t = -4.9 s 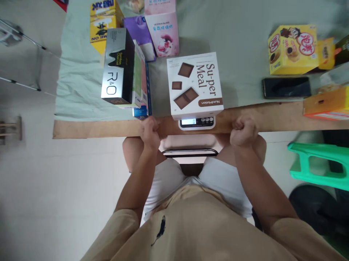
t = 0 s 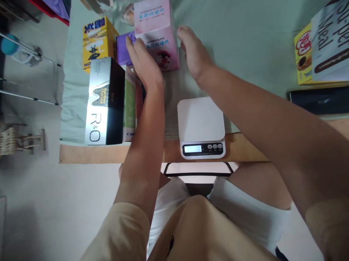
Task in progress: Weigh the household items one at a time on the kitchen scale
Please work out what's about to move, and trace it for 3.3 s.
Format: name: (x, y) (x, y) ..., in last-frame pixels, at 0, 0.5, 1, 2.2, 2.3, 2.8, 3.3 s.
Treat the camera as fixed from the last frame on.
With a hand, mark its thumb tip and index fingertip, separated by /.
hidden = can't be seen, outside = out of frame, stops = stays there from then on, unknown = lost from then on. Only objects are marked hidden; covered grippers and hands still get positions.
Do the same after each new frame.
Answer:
pink glass cup box: (156, 35) (162, 36) (196, 49) (207, 103) stops

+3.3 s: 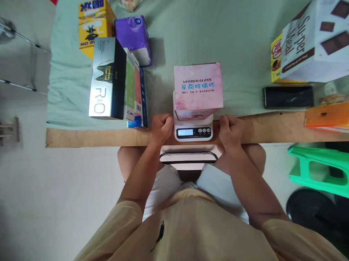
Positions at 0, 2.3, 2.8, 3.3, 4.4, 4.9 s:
pink glass cup box: (198, 91) (242, 60) (270, 40) (280, 34) (294, 35) (284, 35)
left hand: (171, 119)/(162, 127) (231, 91)/(225, 59) (269, 56)/(258, 58) (285, 40)/(261, 53) (294, 36)/(268, 26) (148, 124)/(149, 138)
right hand: (221, 115)/(228, 130) (239, 96)/(253, 62) unknown

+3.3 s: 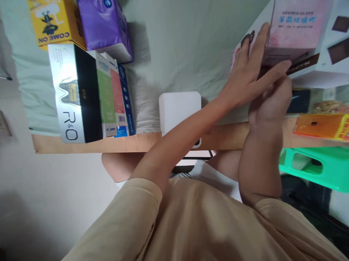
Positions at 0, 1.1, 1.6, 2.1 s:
pink glass cup box: (284, 33) (298, 38) (287, 40) (287, 40)
left hand: (283, 54)/(259, 57) (291, 58)/(271, 23) (130, 147)/(133, 156) (139, 112)/(149, 122)
right hand: (277, 72)/(258, 68) (276, 88)/(266, 72) (235, 100)/(227, 91) (159, 65)/(151, 44)

